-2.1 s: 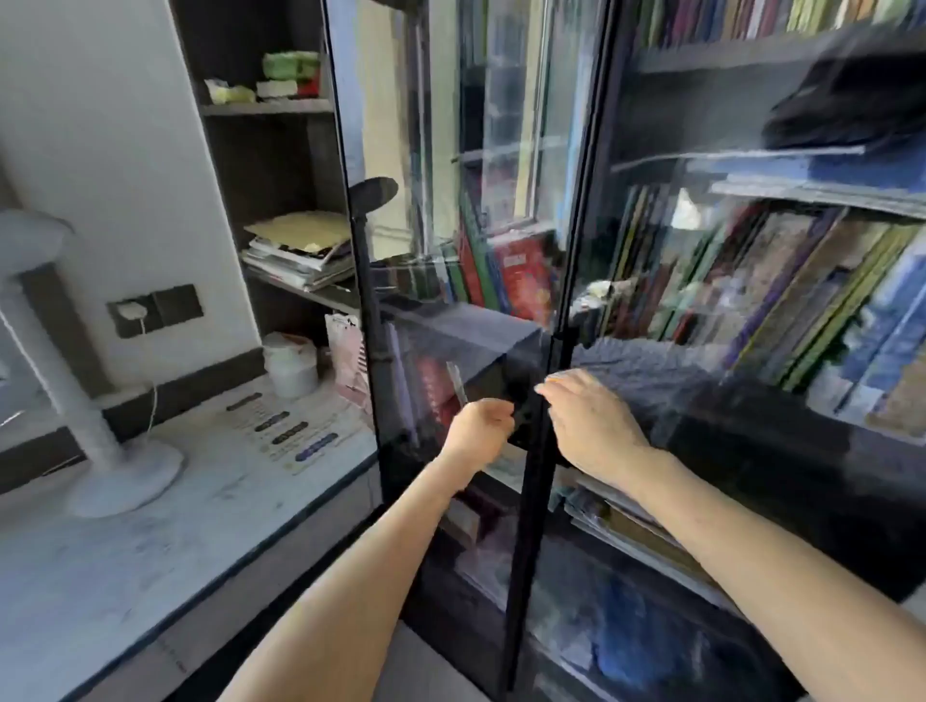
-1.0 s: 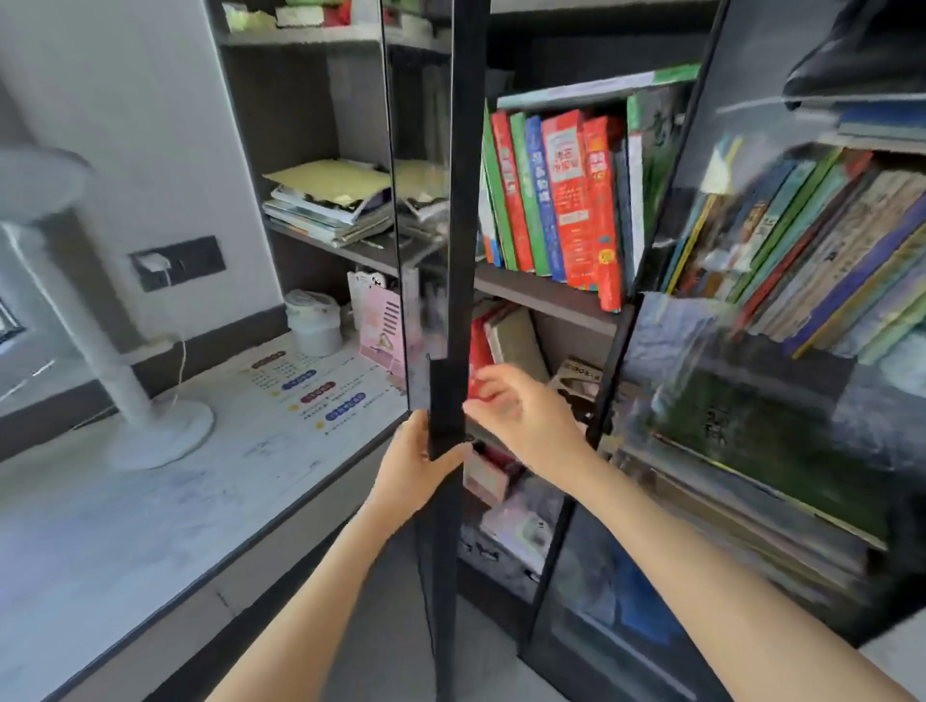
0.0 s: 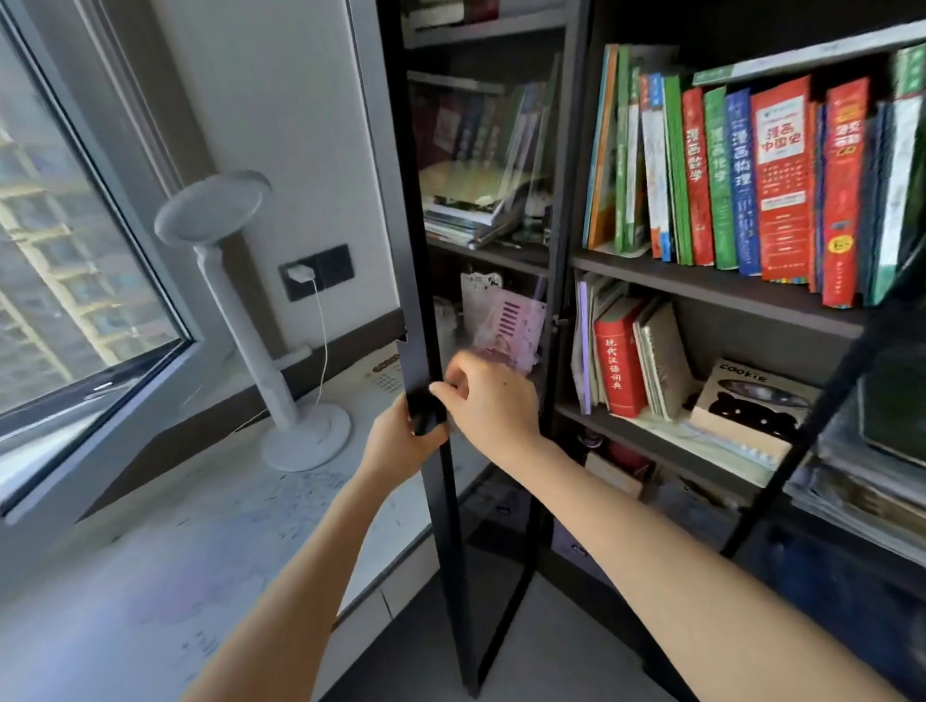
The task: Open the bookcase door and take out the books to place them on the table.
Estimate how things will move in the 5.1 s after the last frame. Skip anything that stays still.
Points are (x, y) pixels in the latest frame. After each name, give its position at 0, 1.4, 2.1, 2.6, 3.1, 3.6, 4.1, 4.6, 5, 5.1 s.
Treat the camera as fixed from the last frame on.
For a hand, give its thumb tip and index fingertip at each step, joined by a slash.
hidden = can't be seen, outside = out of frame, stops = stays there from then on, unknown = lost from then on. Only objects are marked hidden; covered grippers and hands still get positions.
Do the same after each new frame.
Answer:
black-framed glass bookcase door: (477, 333) (599, 72) stops
black-framed glass bookcase door: (846, 507) outside outside outside hidden hidden hidden hidden hidden hidden
green and white magazines: (803, 55) (803, 55) (803, 55) (803, 55) (803, 55) (803, 55) (803, 55) (824, 59) (804, 66) (803, 57)
left hand: (447, 421)/(430, 393) (696, 361)/(704, 358) outside outside unknown
right hand: (433, 375)/(451, 379) (824, 440)/(809, 412) (867, 636)/(889, 607) outside unknown

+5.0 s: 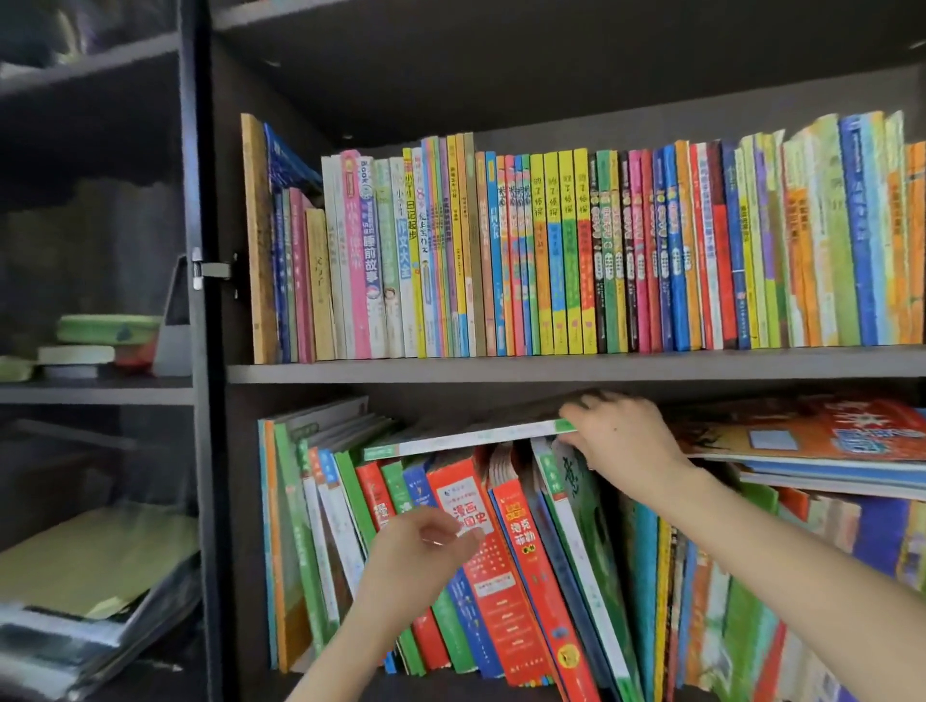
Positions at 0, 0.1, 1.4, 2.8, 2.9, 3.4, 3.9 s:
green and white magazines: (470, 434) (462, 431) (479, 486) (550, 560) (546, 568) (546, 566) (507, 451)
orange magazine: (803, 430) (803, 430) (803, 430) (703, 510) (677, 519) (781, 569) (638, 645)
left hand: (483, 521)/(466, 524) (535, 526)/(500, 505) (518, 554)/(517, 597) (569, 574)/(511, 532) (561, 567)/(519, 539) (548, 552)/(512, 522) (519, 541)/(548, 535)
right hand: (562, 436)/(570, 416) (569, 452)/(579, 438) (653, 614)/(652, 601) (712, 569)/(742, 559) (686, 565)/(715, 550) (864, 518)/(913, 477) (667, 499)/(653, 463)

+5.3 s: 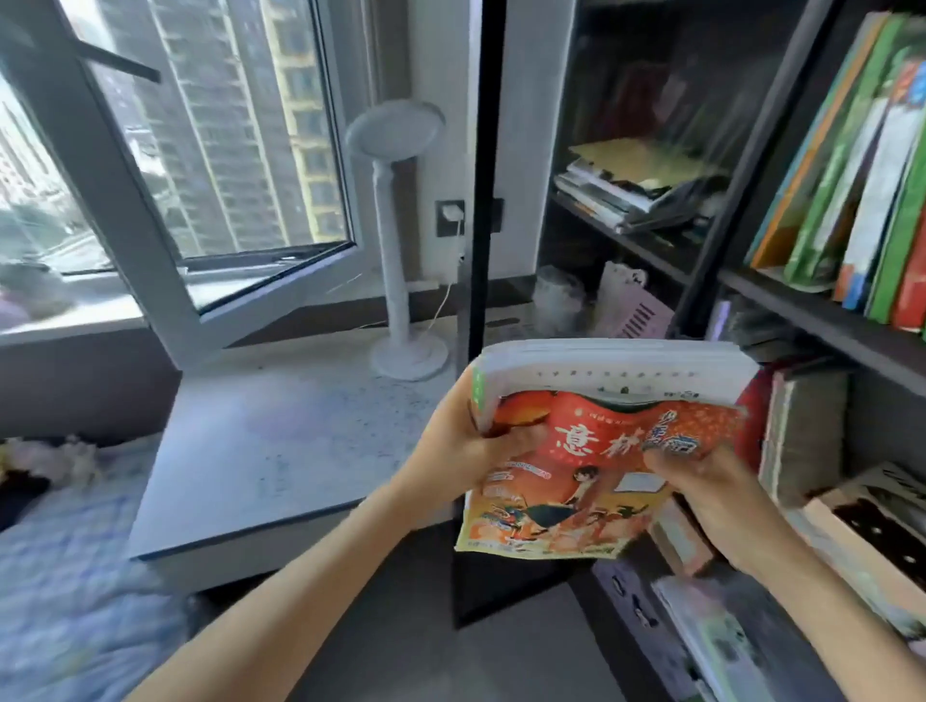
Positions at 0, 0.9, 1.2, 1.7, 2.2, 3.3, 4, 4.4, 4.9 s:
green and white magazines: (608, 369) (311, 371) (332, 366) (247, 447) (264, 402) stops
orange magazine: (586, 470) (312, 426) (331, 426) (260, 466) (210, 436) stops
left hand: (542, 430)/(527, 378) (266, 390)/(265, 363) (294, 399)/(290, 378) (232, 414)/(217, 428) (176, 420)/(181, 412) (707, 424)/(716, 447) outside outside outside
right hand: (636, 450)/(633, 428) (321, 393)/(336, 380) (331, 388)/(343, 380) (270, 397)/(275, 400) (270, 403)/(282, 401) (857, 422)/(824, 431) outside outside outside

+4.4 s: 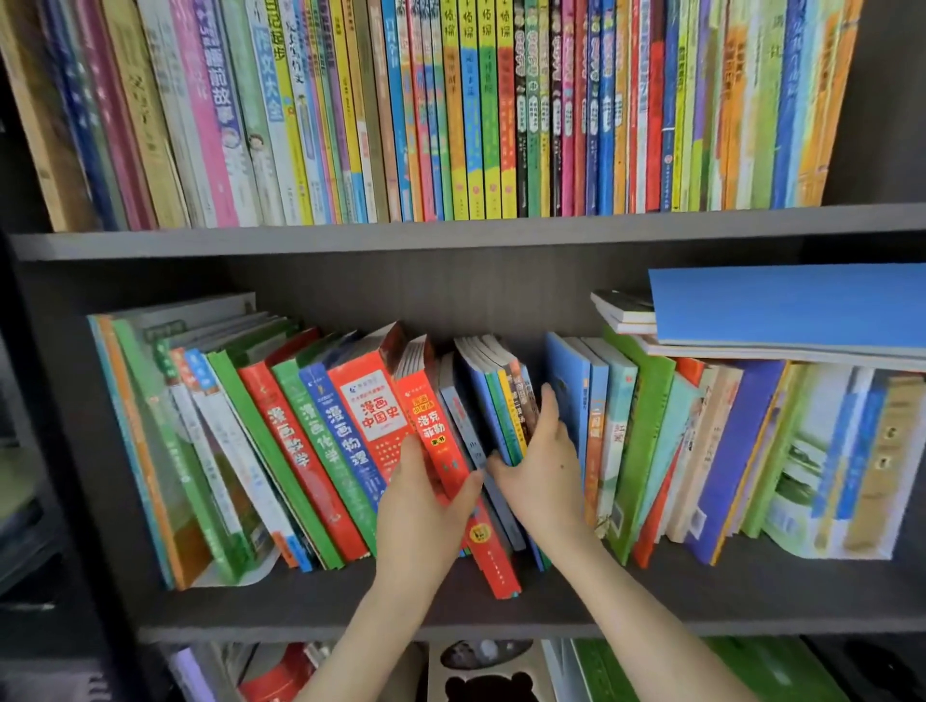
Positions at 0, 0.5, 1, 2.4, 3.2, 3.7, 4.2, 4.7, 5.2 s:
stack of thin books with duck cover: (506, 412) (522, 438) (572, 527) hidden hidden outside outside stops
left hand: (478, 468)/(446, 456) (550, 490)/(493, 464) (608, 504)/(515, 466) unknown
right hand: (490, 449)/(545, 382) (513, 496)/(556, 444) (581, 686)/(609, 531) unknown

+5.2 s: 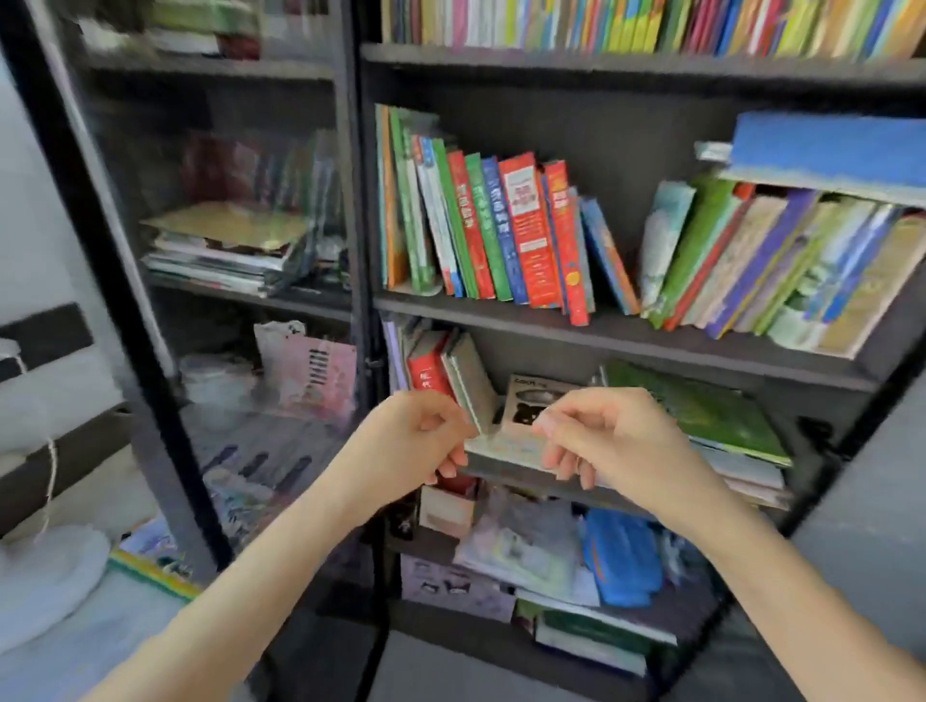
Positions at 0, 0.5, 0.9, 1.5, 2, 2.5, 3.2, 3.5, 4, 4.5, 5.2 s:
bunch of red, blue and orange books: (582, 246) (582, 246) (577, 235) (603, 233) (604, 234) (636, 241) (612, 264) (526, 361) outside outside outside
left hand: (461, 420)/(474, 442) (584, 276)/(578, 275) (584, 233)/(560, 221) (619, 236)/(599, 213) (596, 190)/(581, 186) (609, 240)/(604, 201) (602, 294)/(583, 302) (515, 385)/(501, 368) outside outside outside
right hand: (541, 420)/(534, 446) (665, 308)/(663, 304) (585, 248)/(625, 217) (613, 249)/(635, 235) (588, 252)/(624, 220) (609, 259)/(668, 229) (626, 296)/(660, 241) (554, 379)/(552, 299) outside/(107, 686) outside outside

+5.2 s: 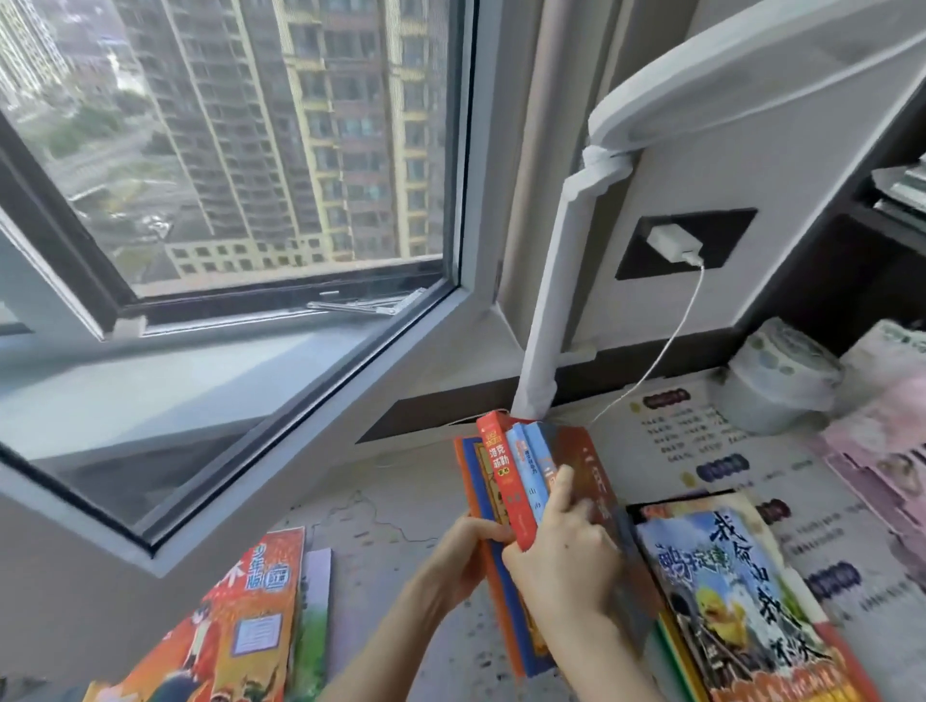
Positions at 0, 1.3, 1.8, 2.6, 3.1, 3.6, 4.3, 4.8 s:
bunch of red, blue and orange books: (535, 521) (526, 550) (526, 550) hidden hidden hidden hidden hidden
left hand: (519, 547)/(532, 522) (546, 503)/(555, 516) unknown
right hand: (505, 525)/(568, 452) (581, 636)/(577, 611) unknown

